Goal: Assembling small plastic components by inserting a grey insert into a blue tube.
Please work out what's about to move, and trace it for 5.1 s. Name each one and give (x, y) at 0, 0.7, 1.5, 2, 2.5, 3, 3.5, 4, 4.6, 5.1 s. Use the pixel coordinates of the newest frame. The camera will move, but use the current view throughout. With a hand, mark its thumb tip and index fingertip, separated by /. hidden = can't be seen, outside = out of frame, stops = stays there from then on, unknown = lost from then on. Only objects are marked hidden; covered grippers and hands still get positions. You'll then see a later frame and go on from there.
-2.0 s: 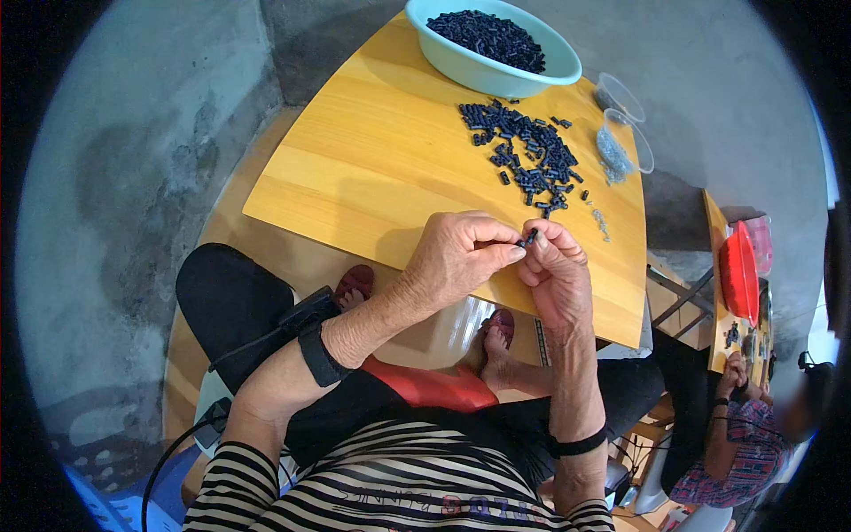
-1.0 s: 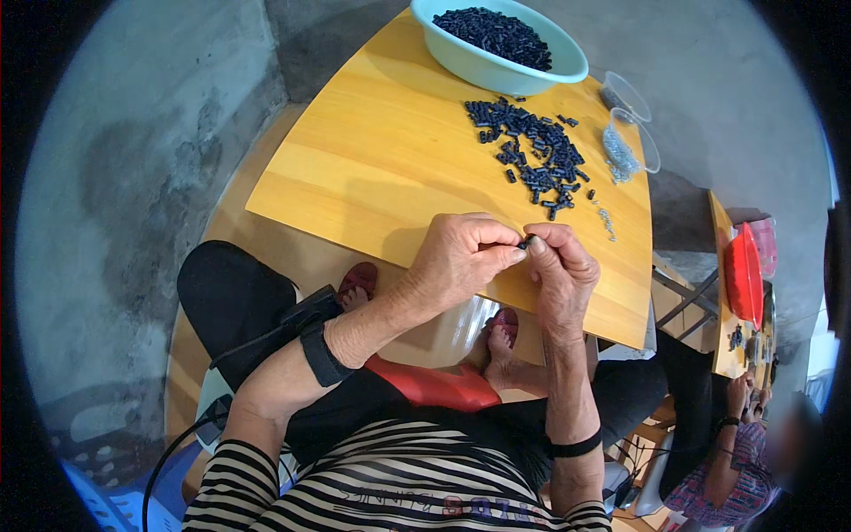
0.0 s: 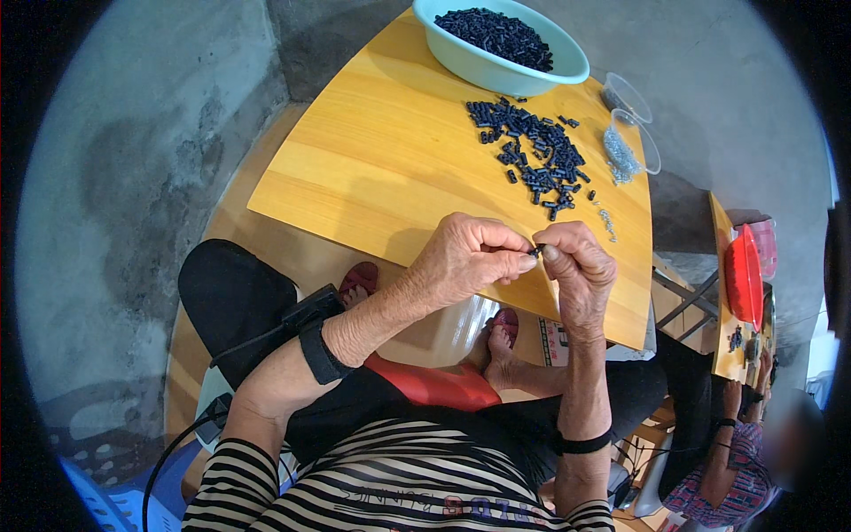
right hand: (537, 252)/(538, 240) (527, 253)/(527, 242) (536, 239)/(531, 231) (526, 248)/(526, 241) (530, 244)/(526, 241) (531, 245)/(525, 242) (529, 245)/(526, 245) (533, 249)/(531, 244) (543, 242)/(534, 239) (530, 234)/(526, 236)

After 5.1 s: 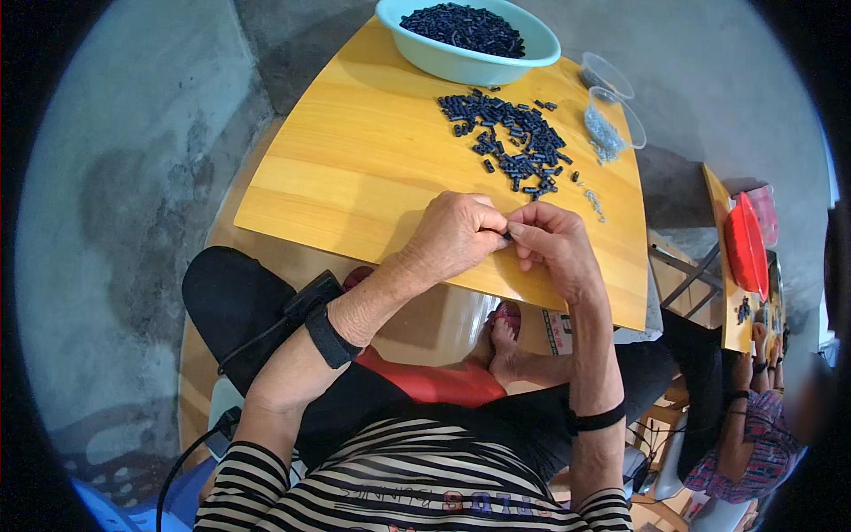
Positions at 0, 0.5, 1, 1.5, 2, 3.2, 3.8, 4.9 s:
right hand: (512, 222)/(509, 225) (508, 226)/(505, 225) (507, 226)/(504, 223) (513, 225)/(509, 221) (505, 226)/(502, 222) (491, 151)/(467, 152) (459, 186)/(437, 178) (533, 117)/(463, 141)

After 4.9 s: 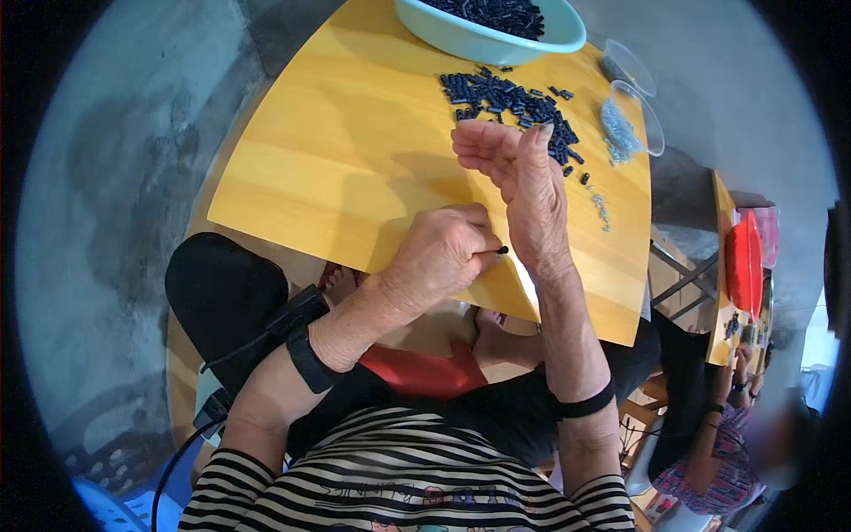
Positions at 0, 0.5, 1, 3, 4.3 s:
left hand: (490, 257)/(495, 247) (492, 257)/(492, 247) (488, 254)/(491, 241) (525, 292)/(518, 290) (469, 209)/(484, 185)
right hand: (553, 121)/(466, 133) (491, 150)/(455, 155) (482, 168)/(444, 157) (585, 300)/(598, 267) (556, 168)/(559, 162)

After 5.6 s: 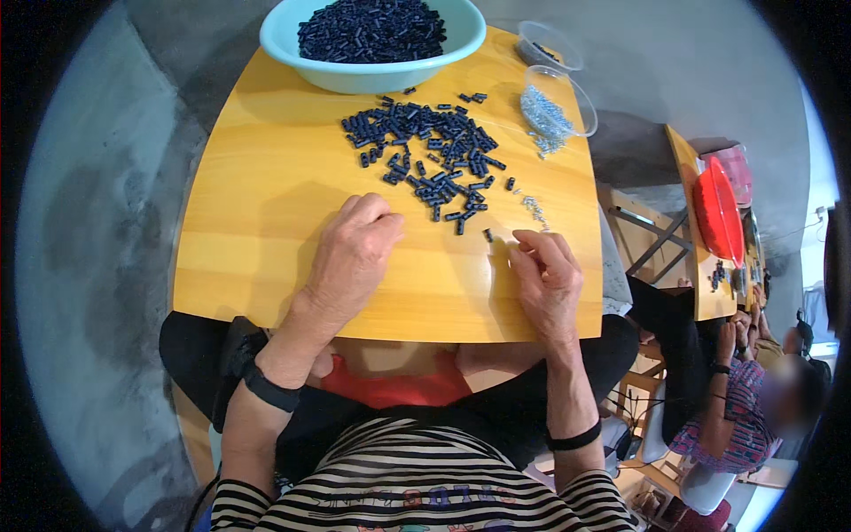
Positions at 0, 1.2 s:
left hand: (392, 236)/(397, 224) (412, 278)/(417, 265)
right hand: (520, 254)/(522, 240) (543, 255)/(541, 251)

